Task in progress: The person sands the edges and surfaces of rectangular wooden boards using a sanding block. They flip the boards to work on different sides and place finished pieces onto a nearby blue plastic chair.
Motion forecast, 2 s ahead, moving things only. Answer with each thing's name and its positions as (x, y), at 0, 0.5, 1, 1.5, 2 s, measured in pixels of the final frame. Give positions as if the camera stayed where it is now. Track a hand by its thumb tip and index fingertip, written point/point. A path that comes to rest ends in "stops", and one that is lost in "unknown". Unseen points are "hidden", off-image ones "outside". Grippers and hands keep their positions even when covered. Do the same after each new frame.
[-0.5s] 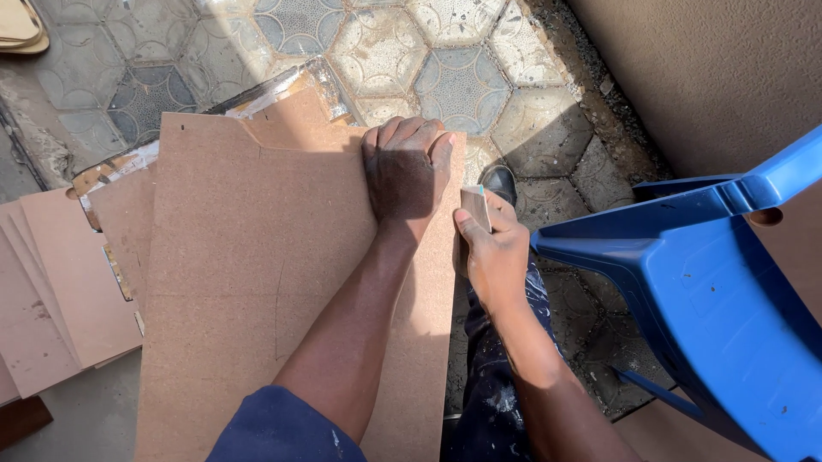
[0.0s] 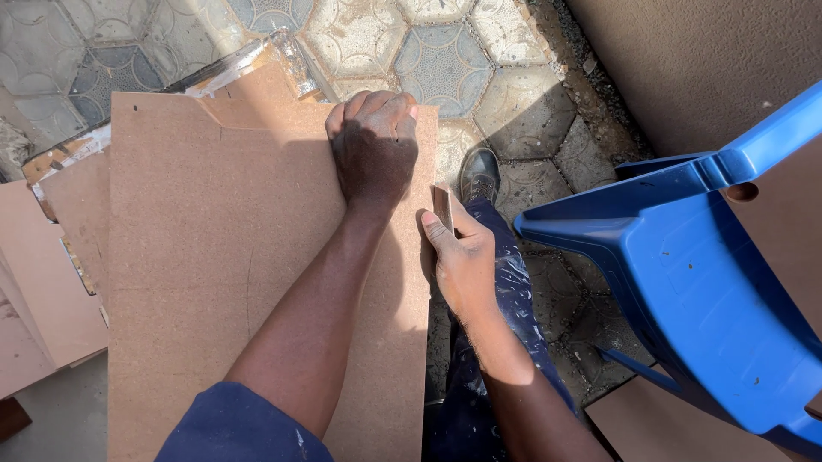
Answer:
small sanding block: (443, 208) (447, 197) (442, 213) (441, 212) (445, 161)
right hand: (424, 209)/(420, 202) (435, 198)/(440, 174) (432, 218)/(441, 187) (431, 213)/(437, 183) (451, 163)/(433, 146)

